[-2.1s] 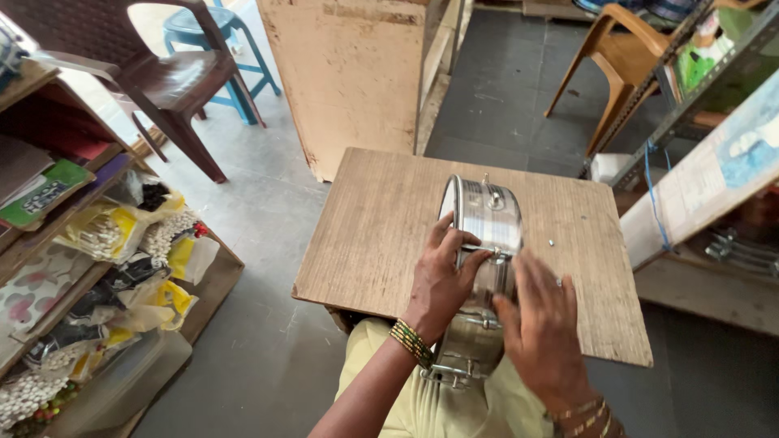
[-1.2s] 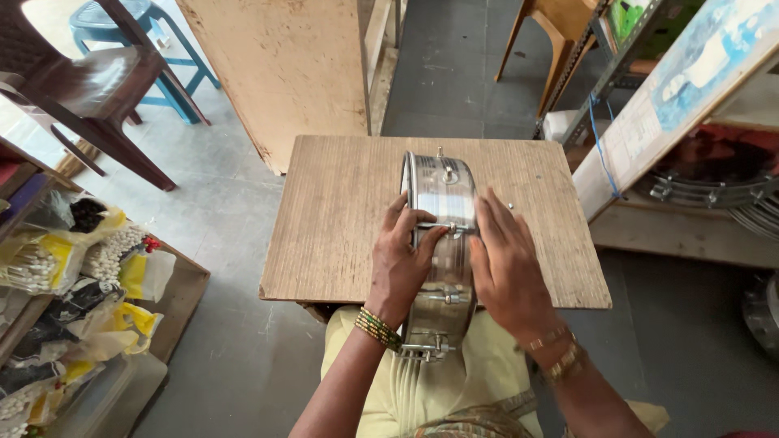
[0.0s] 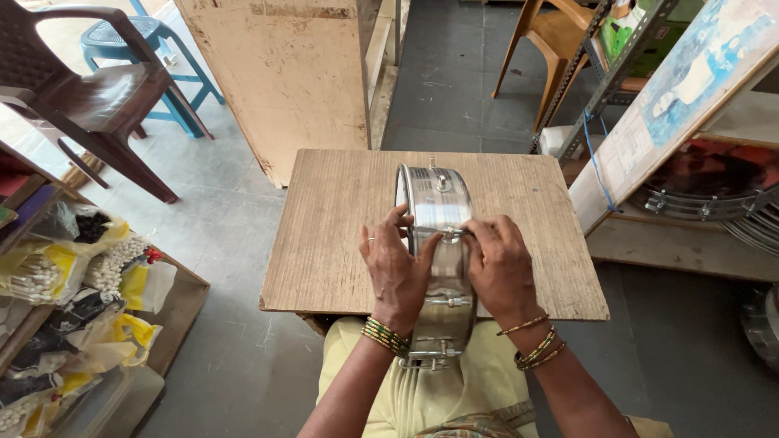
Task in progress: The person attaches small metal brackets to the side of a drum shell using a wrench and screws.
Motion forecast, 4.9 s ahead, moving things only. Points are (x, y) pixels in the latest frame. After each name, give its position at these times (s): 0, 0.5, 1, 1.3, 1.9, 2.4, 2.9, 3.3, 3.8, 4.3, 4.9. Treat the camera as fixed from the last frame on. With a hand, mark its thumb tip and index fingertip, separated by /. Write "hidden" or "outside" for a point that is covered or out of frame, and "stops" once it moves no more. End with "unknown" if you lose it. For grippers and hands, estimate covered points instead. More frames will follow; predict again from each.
chrome snare drum: (436, 262) (435, 260) (436, 260) (439, 263) (426, 268) (426, 261) (422, 245) (423, 253) (424, 277) (427, 272) (420, 271)
steel open-ended wrench: hidden (500, 281) (500, 281) (500, 281) (500, 281) (500, 281) (503, 272) (489, 288) (496, 275) (531, 233) (446, 211)
hooked metal tension rod with nut: (442, 230) (467, 226) (470, 223) (479, 232) (513, 236) (515, 261) (513, 259) (513, 259) (513, 259) hidden hidden
hooked metal tension rod with nut: (447, 301) (447, 301) (447, 301) (447, 301) (447, 301) (447, 301) (432, 262) (422, 285) (423, 252) (435, 243) (430, 249)
left hand: (439, 236)/(404, 206) (430, 236)/(425, 233) (438, 243)/(434, 230) (437, 247)/(438, 236) (446, 294)/(424, 255) (435, 285)/(412, 271) (425, 280)/(414, 265) (417, 292)/(409, 282) (423, 260)/(413, 252) (436, 248)/(428, 245) (438, 256)/(433, 249)
right hand: (469, 238)/(467, 224) (491, 221)/(488, 215) (491, 212)/(491, 205) (503, 220)/(508, 208) (519, 219)/(528, 214) (527, 264)/(531, 260) (511, 292)/(511, 291) (502, 298)/(503, 294) (513, 277)/(515, 288) (575, 229)/(569, 233) (479, 186)/(474, 178)

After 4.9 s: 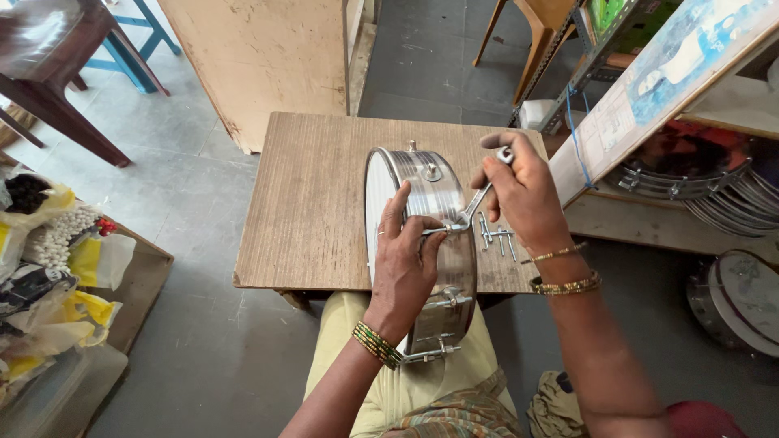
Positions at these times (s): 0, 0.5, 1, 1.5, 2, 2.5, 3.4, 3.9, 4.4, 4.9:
steel open-ended wrench: (483, 190) (471, 196) (489, 210) (506, 242) (537, 196) (492, 179) (459, 225) (460, 182) (454, 225) (477, 183)
hooked metal tension rod with nut: (443, 229) (440, 237) (453, 241) (451, 225) (450, 227) (448, 231) (430, 208) (438, 227) stops
left hand: (441, 234)/(435, 226) (444, 242)/(438, 232) (456, 247)/(450, 236) (446, 233)/(439, 226) (447, 236)/(440, 229) (445, 240)/(440, 229) (428, 214)/(420, 209) (437, 234)/(431, 224) stops
right hand: (489, 158)/(482, 149) (472, 168)/(464, 155) (485, 200)/(489, 190) (499, 259)/(502, 244) (532, 203)/(534, 187) (487, 172)/(491, 141) (454, 261)/(458, 254) (455, 158)/(447, 149) (462, 240)/(463, 244) (483, 150)/(476, 142)

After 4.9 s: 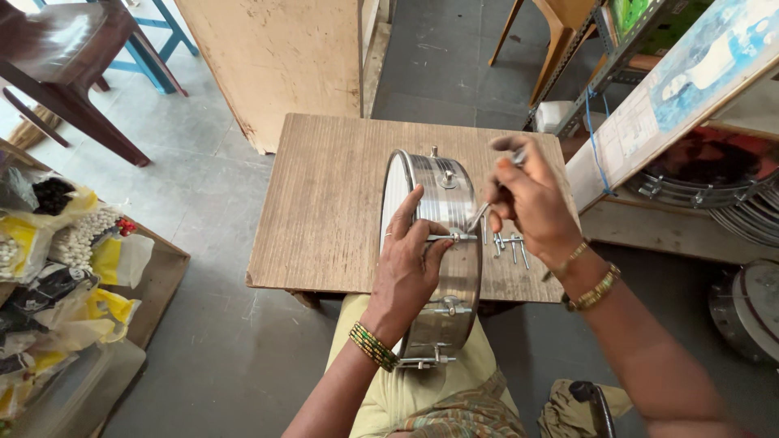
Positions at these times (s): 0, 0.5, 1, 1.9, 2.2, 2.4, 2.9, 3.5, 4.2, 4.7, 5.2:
steel open-ended wrench: (494, 195) (489, 233) (508, 202) (465, 258) (498, 202) (474, 202) (471, 264) (480, 202) (521, 262) (494, 208) (527, 221)
left hand: (447, 242)/(440, 232) (447, 243)/(441, 233) (448, 243)/(440, 232) (448, 235)/(440, 226) (448, 242)/(441, 233) (449, 246)/(443, 235) (454, 245)/(447, 233) (456, 248)/(449, 238) (455, 244)/(447, 234) (459, 252)/(452, 242) (458, 246)/(451, 236)
right hand: (500, 159)/(493, 150) (475, 231)/(476, 222) (523, 173)/(517, 158) (462, 298)/(450, 296) (513, 166)/(504, 154) (473, 162)/(463, 162) (464, 305)/(457, 306) (475, 166)/(467, 168) (510, 261)/(511, 248) (494, 180)/(485, 176) (542, 205)/(537, 188)

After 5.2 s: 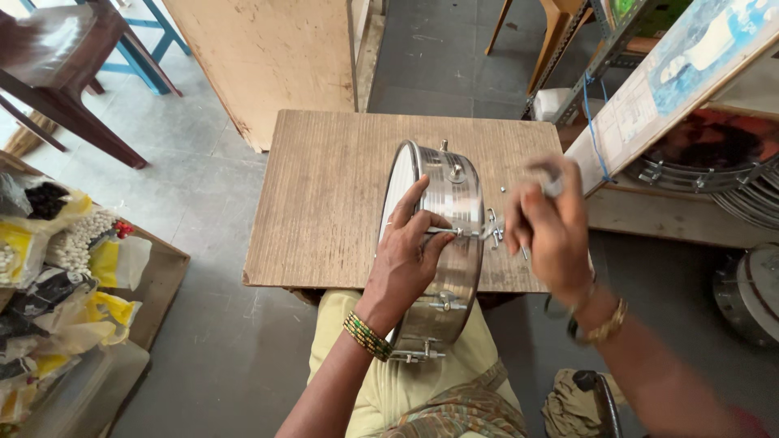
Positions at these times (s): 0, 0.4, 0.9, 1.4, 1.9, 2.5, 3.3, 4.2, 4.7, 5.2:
steel open-ended wrench: (517, 209) (484, 196) (566, 198) hidden hidden hidden hidden hidden hidden hidden
hooked metal tension rod with nut: (448, 230) (452, 234) (434, 230) (437, 232) (432, 229) (440, 223) (437, 216) (426, 213) (429, 214) (437, 214)
left hand: (450, 237)/(442, 227) (452, 242)/(446, 230) (431, 237)/(427, 229) (436, 237)/(430, 227) (437, 235)/(429, 224) (444, 232)/(435, 221) (443, 225)/(432, 216) (427, 219)/(412, 211) (431, 219)/(416, 211) (437, 218)/(420, 211)
right hand: (533, 192)/(527, 175) (482, 165)/(473, 166) (571, 190)/(567, 191) (496, 217)/(502, 200) (457, 236)/(450, 217) (463, 238)/(457, 207) (455, 251)/(464, 206) (443, 269)/(452, 226) (455, 260)/(462, 212) (465, 229)/(465, 194)

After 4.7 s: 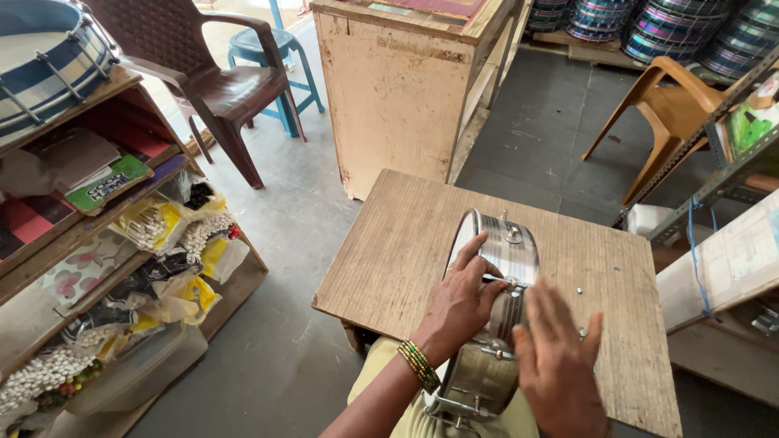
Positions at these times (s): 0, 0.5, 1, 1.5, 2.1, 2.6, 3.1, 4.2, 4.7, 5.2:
hooked metal tension rod with nut: (503, 281) (510, 283) (497, 283) (502, 286) (507, 286) (520, 297) (526, 273) (577, 315) hidden hidden
left hand: (504, 286)/(491, 276) (509, 286)/(495, 277) (483, 284)/(465, 257) (490, 285)/(470, 263) (486, 287)/(471, 270) (467, 279)/(468, 267) (473, 299)/(497, 280) (494, 352)/(457, 332) (501, 354)/(473, 327) (472, 349)/(446, 334)
right hand: (519, 329)/(534, 287) (534, 303)/(540, 271) (517, 293)/(521, 281) (523, 297)/(532, 287) (528, 293)/(530, 279) (535, 313)/(537, 301) (541, 263)/(537, 248) (587, 321)/(596, 316) (570, 329)/(570, 329) (567, 335)/(567, 337)

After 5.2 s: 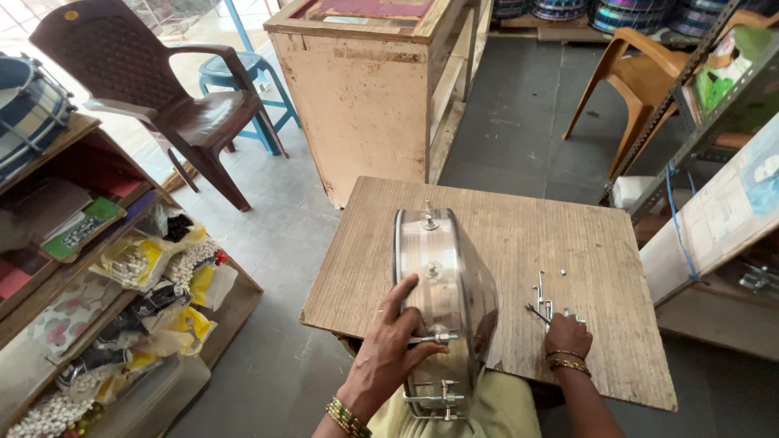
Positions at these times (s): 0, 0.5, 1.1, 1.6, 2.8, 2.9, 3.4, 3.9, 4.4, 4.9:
chrome snare drum: (441, 308) (449, 328) (461, 328) (462, 327) (448, 314) (447, 314) (443, 314) (444, 315) (450, 315) (444, 317)
steel open-ended wrench: (540, 316) (548, 310) (578, 313) (573, 320) (507, 283) (510, 274) (497, 265) (497, 264) (468, 318) (498, 265)
left hand: (442, 349)/(416, 336) (448, 314)/(429, 303) (481, 313)/(471, 305) (482, 314)/(472, 307) (461, 296)/(448, 288) (460, 296)/(449, 287) (463, 301)/(450, 290) (463, 305)/(452, 292) (461, 298)/(450, 290) (458, 299)/(446, 289)
right hand: (557, 324)/(557, 326) (559, 319)/(560, 321) (590, 306)/(594, 309) (572, 305)/(576, 291) (520, 262)/(525, 242) (516, 255)/(522, 237) (495, 236)/(495, 225) (491, 232)/(492, 231) (468, 339)/(469, 338) (503, 230)/(497, 220)

